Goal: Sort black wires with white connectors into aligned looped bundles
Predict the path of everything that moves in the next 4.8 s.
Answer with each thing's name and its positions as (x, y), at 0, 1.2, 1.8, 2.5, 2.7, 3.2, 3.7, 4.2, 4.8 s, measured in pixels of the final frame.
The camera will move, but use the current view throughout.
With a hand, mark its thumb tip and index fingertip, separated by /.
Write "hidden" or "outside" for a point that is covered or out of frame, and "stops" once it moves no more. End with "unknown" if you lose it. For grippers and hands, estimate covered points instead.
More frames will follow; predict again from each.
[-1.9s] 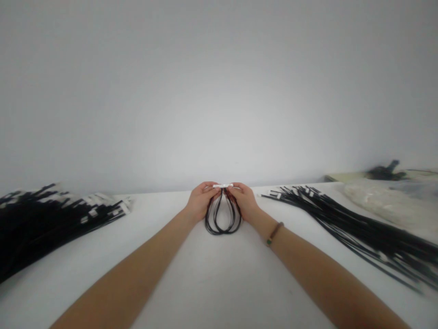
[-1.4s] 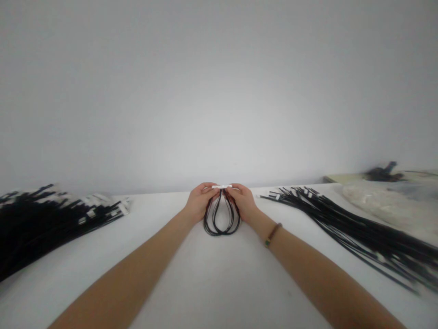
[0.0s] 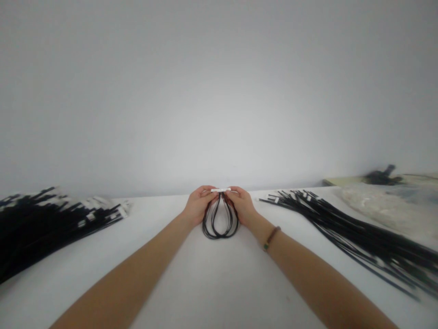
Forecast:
black wire harness with white connectors: (220, 236) (221, 236) (220, 236) (220, 238) (220, 243) (234, 263) (230, 259) stops
left hand: (219, 193)/(215, 189) (219, 193)/(215, 190) (219, 193)/(215, 189) (218, 192)/(215, 190) (209, 186)/(212, 193) (221, 192)/(222, 197) stops
right hand: (226, 192)/(229, 190) (226, 191)/(229, 190) (227, 191)/(228, 190) (226, 191)/(227, 190) (227, 191)/(227, 191) (225, 193)/(227, 190) (220, 202)/(220, 204) stops

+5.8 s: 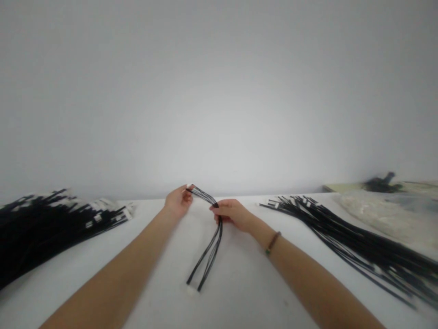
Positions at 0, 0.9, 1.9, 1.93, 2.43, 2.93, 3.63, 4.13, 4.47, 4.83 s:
black wire harness with white connectors: (219, 230) (200, 236) (208, 219) (209, 222) (242, 285) (246, 287) (250, 290) (245, 290) (238, 290) (237, 290)
left hand: (189, 188)/(189, 187) (177, 184)/(175, 185) (175, 184)/(175, 185) unknown
right hand: (213, 213)/(211, 211) (220, 280)/(217, 255) (236, 237)/(240, 228) (236, 239)/(238, 233) (248, 215)/(246, 221) (249, 218)/(244, 222) (248, 223)/(247, 229) (248, 226)/(249, 228) (244, 231)/(247, 235) (244, 236)/(247, 232)

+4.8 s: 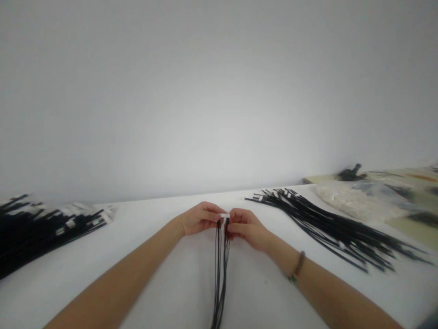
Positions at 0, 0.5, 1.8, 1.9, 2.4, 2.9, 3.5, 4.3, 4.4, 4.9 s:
black wire harness with white connectors: (221, 279) (221, 276) (221, 277) (221, 277) (221, 278) (220, 276) (219, 274) (221, 251) (217, 242) (197, 237)
left hand: (220, 218)/(226, 215) (222, 209)/(225, 210) (223, 210)/(222, 205) (223, 211)/(222, 207) (224, 214)/(223, 208) (222, 210)/(222, 206) (228, 210)/(230, 204) (209, 178)/(208, 174) (190, 167)/(186, 164) (172, 161)/(165, 157)
right hand: (227, 229)/(230, 225) (228, 222)/(228, 205) (229, 218)/(228, 205) (228, 218)/(228, 206) (228, 220)/(227, 207) (229, 219)/(228, 205) (224, 225)/(225, 217) (215, 249)/(215, 263) (214, 277)/(215, 284) (214, 299)/(212, 316)

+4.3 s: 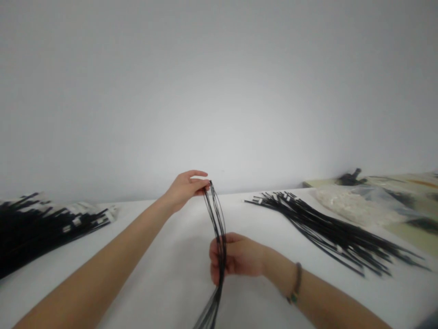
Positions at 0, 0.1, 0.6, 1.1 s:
black wire harness with white connectors: (221, 251) (217, 243) (198, 237) (196, 239)
left hand: (211, 180)/(209, 176) (192, 170)/(189, 166) (175, 164)/(169, 159) (178, 163)/(171, 158)
right hand: (215, 249)/(215, 262) (214, 275)/(214, 283) (214, 296)/(211, 312) (211, 315)/(193, 321)

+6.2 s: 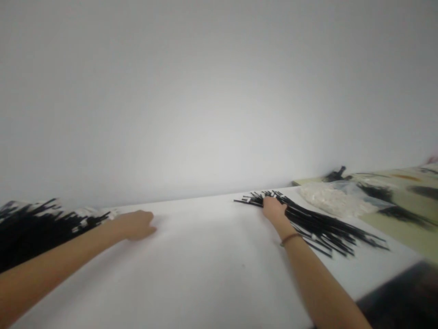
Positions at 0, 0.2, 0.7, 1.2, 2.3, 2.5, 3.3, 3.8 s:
black wire harness with white connectors: hidden hidden (239, 220) (227, 215) (210, 194) (210, 200) (206, 224) (188, 231)
left hand: (155, 226)/(148, 226) (187, 221)/(191, 222) (205, 205)/(206, 204) (191, 199)/(191, 198) (168, 190)/(168, 188) (173, 186)/(171, 185) (182, 190)/(181, 189) (183, 194)/(183, 192)
right hand: (268, 206)/(264, 204) (270, 202)/(267, 202) (213, 228)/(208, 226) (259, 220)/(264, 217) (250, 194)/(252, 195) (247, 189)/(249, 189) (229, 199)/(231, 199) (192, 192)/(192, 191)

